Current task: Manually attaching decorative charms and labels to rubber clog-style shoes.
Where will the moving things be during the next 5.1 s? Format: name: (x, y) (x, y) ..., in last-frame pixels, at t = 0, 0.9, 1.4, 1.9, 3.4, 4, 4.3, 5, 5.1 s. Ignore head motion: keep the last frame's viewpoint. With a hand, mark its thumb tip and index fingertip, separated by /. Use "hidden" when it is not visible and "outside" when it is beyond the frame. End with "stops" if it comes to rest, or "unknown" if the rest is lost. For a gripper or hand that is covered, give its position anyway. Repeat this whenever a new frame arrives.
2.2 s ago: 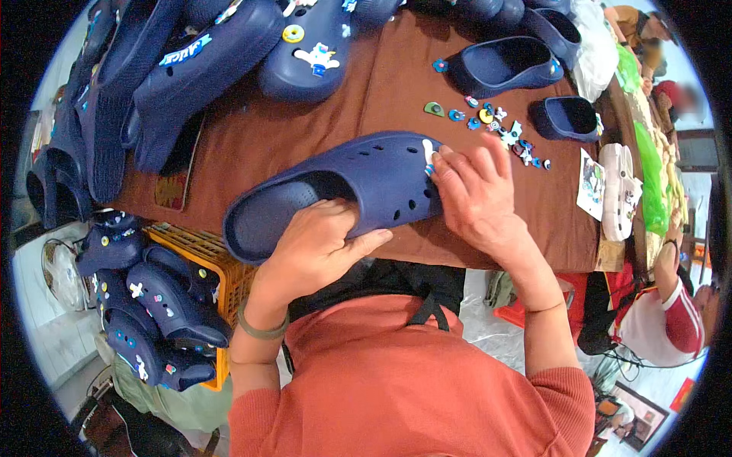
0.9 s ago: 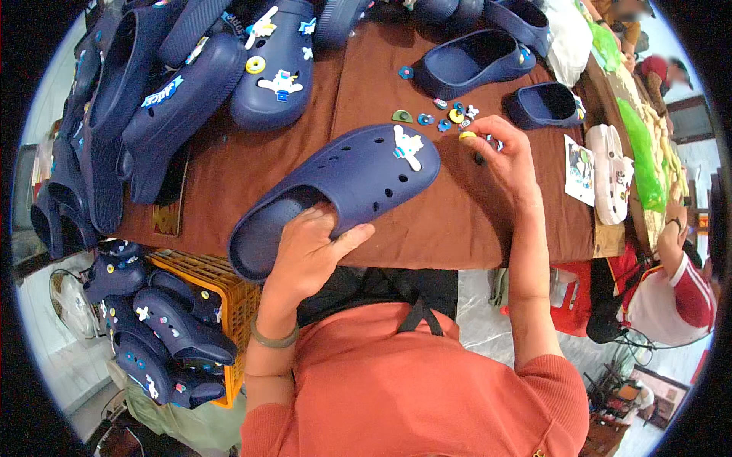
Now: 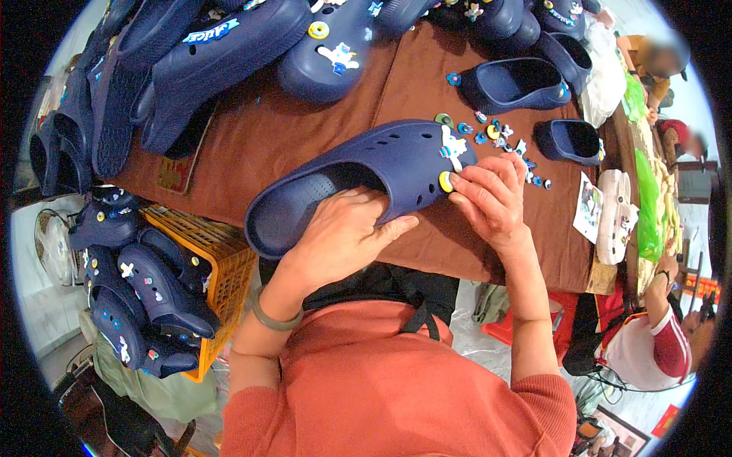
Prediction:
large navy clog: (360, 177) (362, 178) (355, 180) (367, 177) (363, 179) (359, 181) (361, 178) (378, 187) (380, 190)
large white bunny charm: (453, 147) (453, 148) (453, 147) (456, 149) (453, 148) (452, 148) (452, 146) (461, 170) (465, 177)
yellow ring charm: (446, 181) (448, 182) (448, 185) (452, 183) (447, 180) (448, 178) (448, 177) (448, 204) (451, 211)
small white figure charm: hidden hidden hidden hidden (432, 194) (424, 196) (419, 193) (414, 219) (417, 227)
left hand: (411, 223)/(393, 207) (409, 224)/(388, 211) (410, 225)/(391, 208) (412, 225)/(387, 212) (405, 223)/(384, 212) (404, 223)/(389, 208) (408, 223)/(398, 200) (403, 234)/(374, 224) (404, 243)/(375, 230)
right hand: (451, 194)/(456, 180) (446, 200)/(450, 169) (454, 189)/(459, 170) (474, 181)/(480, 160) (444, 209)/(436, 202) (435, 214)/(429, 201) (433, 219)/(422, 202) (534, 145)/(534, 141) (531, 152)/(531, 150)

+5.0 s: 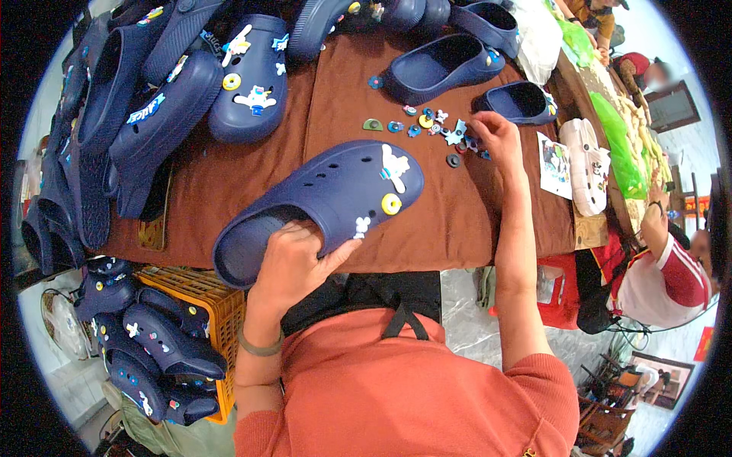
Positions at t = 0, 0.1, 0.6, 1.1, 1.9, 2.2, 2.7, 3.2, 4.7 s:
large navy clog: (320, 206) (323, 208) (324, 213) (323, 217) (325, 216) (327, 216) (322, 217) (308, 225) (320, 211)
large white bunny charm: (395, 168) (400, 173) (407, 186) (415, 191) (415, 195) (414, 193) (418, 192) hidden (400, 175)
yellow ring charm: (391, 203) (396, 209) (399, 224) (405, 229) (404, 233) (403, 232) (408, 230) (404, 231) (396, 211)
small white figure charm: (361, 226) (366, 233) (369, 248) (377, 254) (376, 258) (376, 258) (380, 254) (381, 253) (365, 232)
small white and blue charm: hidden hidden hidden hidden hidden (453, 144) (430, 148) (355, 182) (338, 168)
left hand: (354, 243)/(326, 240) (356, 251)/(328, 245) (357, 263)/(332, 257) (363, 270)/(351, 253) (366, 273)/(356, 252) (361, 273)/(350, 255) (363, 270)/(352, 251) (367, 268)/(360, 249) (354, 248)/(322, 251)
right hand: (477, 120)/(477, 116) (477, 128)/(478, 126) (473, 152)/(471, 139) (462, 150)/(456, 135) (469, 141)/(470, 139) (461, 150)/(461, 141) (438, 154)/(434, 143) (383, 192)/(364, 184) (451, 168)/(446, 151)

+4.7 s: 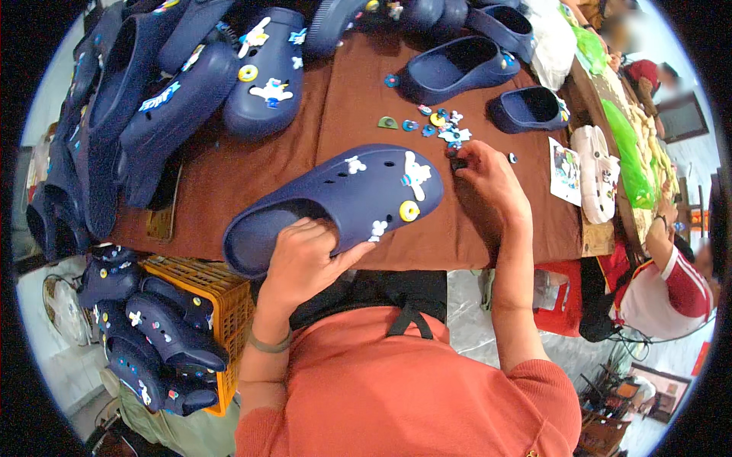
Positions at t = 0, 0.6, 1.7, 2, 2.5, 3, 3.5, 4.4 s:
large navy clog: (334, 206) (316, 217) (316, 215) (327, 213) (335, 200) (329, 203) (228, 148) outside
large white bunny charm: (415, 175) hidden hidden (422, 182) (411, 172) (396, 166) (232, 75) hidden
yellow ring charm: (409, 210) (418, 225) (416, 220) (415, 218) (403, 206) (392, 199) (210, 147) hidden
small white figure charm: (377, 230) (393, 246) (389, 246) (390, 239) (370, 225) (362, 219) (173, 199) hidden
small white and blue charm: (355, 165) (370, 174) (367, 171) (366, 170) (351, 162) (338, 165) hidden hidden
pink oval charm: (457, 163) (378, 187) (335, 198) (343, 185) (323, 176) (314, 179) hidden hidden
left hand: (366, 245)/(333, 247) (378, 262)/(357, 253) (377, 256)/(360, 245) (376, 254)/(347, 252) (360, 242)/(323, 245) (243, 244)/(227, 237) (175, 240)/(173, 221) (108, 31)/(112, 30)
right hand: (465, 171)/(460, 154) (385, 198)/(380, 183) (347, 207)/(349, 202) (420, 131)/(412, 131) (429, 115)/(428, 113) (429, 120)/(430, 121) (420, 120)/(421, 118) (514, 111)/(523, 117)

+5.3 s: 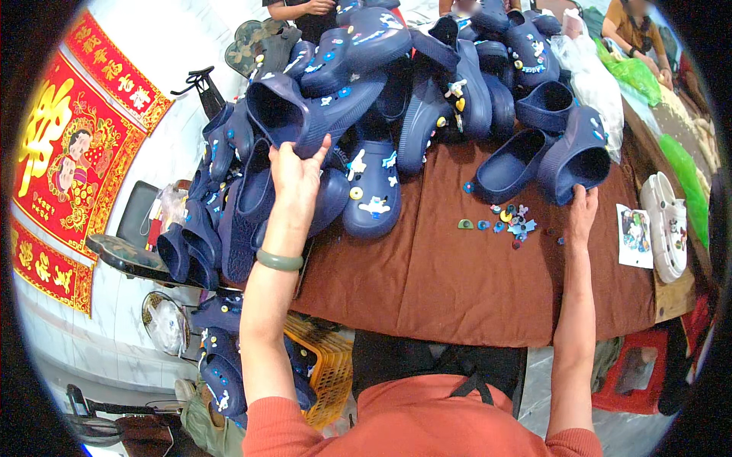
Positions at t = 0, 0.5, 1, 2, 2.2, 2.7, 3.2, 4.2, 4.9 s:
large navy clog: (315, 112) (311, 114) (284, 123) stops
small navy clog: (574, 154) (524, 162) (416, 253) (425, 295) (427, 288) (427, 284) (426, 286) (422, 288) (419, 287)
large white bunny charm: hidden (541, 104) (412, 185) hidden hidden hidden hidden (488, 245) (488, 245)
white heart charm: hidden (529, 116) (395, 211) (426, 263) (442, 258) (444, 256) (447, 257) hidden hidden
pink and blue charm: hidden (541, 138) (410, 225) (410, 272) (425, 262) (426, 261) (431, 261) (439, 260) (438, 259)
yellow ring charm: hidden (553, 131) (434, 202) (459, 290) (469, 293) stops
small pink and white charm: hidden hidden (444, 219) (441, 303) (447, 302) (445, 304) (450, 303) stops
left hand: (287, 136)/(294, 125) (278, 137)/(291, 128) (387, 289)/(363, 224) (388, 293)/(394, 265) (399, 301)/(400, 293) (436, 292)/(433, 301) (441, 295)/(432, 307) (446, 288)/(431, 306) (446, 287)/(435, 305)
right hand: (578, 184)/(578, 174) (531, 200)/(536, 173) (445, 286)/(441, 243) (441, 274)/(457, 265) (447, 282)/(468, 269) (469, 248)/(483, 254) (457, 234)/(460, 232) (423, 247)/(444, 252) (429, 245)/(450, 252)

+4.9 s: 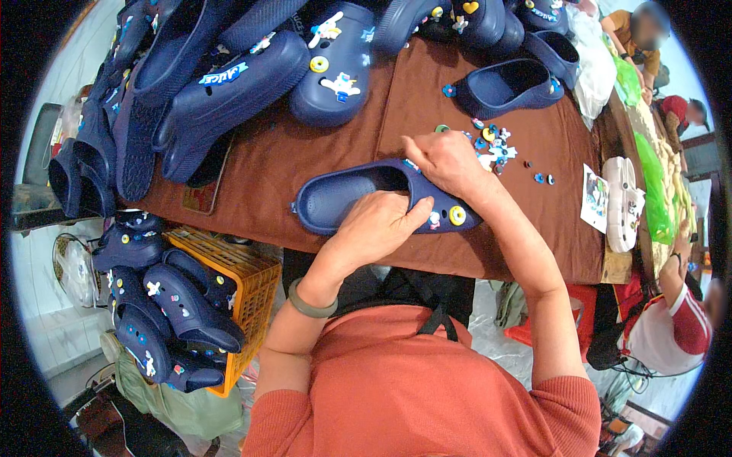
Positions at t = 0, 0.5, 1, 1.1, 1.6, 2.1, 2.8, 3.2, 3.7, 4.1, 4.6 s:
yellow ring charm: (457, 215) (456, 214) (454, 215) (454, 218) (459, 211) hidden hidden hidden (467, 190) (503, 170) hidden
left hand: (431, 201)/(405, 222) (429, 201)/(409, 216) (425, 203)/(409, 217) (426, 203)/(406, 219) (426, 186)/(402, 216) (426, 188)/(405, 217) (427, 192)/(408, 222) (424, 190)/(408, 223) (427, 190)/(405, 223) (421, 193)/(402, 222) (422, 189)/(417, 207)
right hand: (403, 145)/(424, 159) (399, 164)/(405, 157) (390, 154)/(406, 162) (396, 154)/(416, 164) (489, 128)/(492, 147) (424, 217)/(446, 216) (431, 190)/(450, 203) (434, 199)/(454, 204) (458, 188)/(454, 175) (505, 162)/(492, 160) (427, 227)/(443, 204)

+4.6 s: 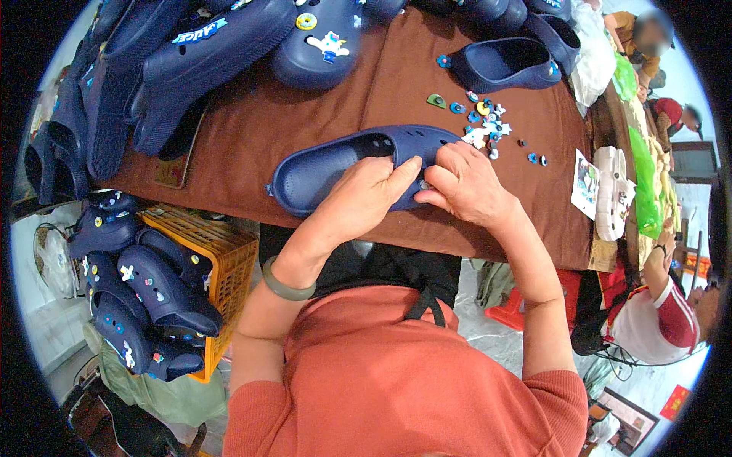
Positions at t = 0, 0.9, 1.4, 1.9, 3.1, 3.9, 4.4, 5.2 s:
small navy clog: (368, 169) (353, 169) (349, 172) (348, 180) (353, 184) (346, 178) (345, 179) (350, 176)
large white bunny charm: (476, 136) (476, 136) (472, 131) (442, 156) (446, 163) (434, 156) stops
left hand: (414, 162)/(406, 181) (370, 169)/(377, 174) (379, 181)/(384, 173) (397, 209)/(394, 198) (402, 222)/(396, 204) (395, 183)/(389, 185) stops
right hand: (417, 203)/(435, 179) (494, 144)/(499, 127) (472, 140)/(474, 128) (442, 166)/(446, 149) (448, 175)/(451, 130) (440, 168)/(437, 138) (449, 160)/(429, 139) (436, 163)/(435, 136)

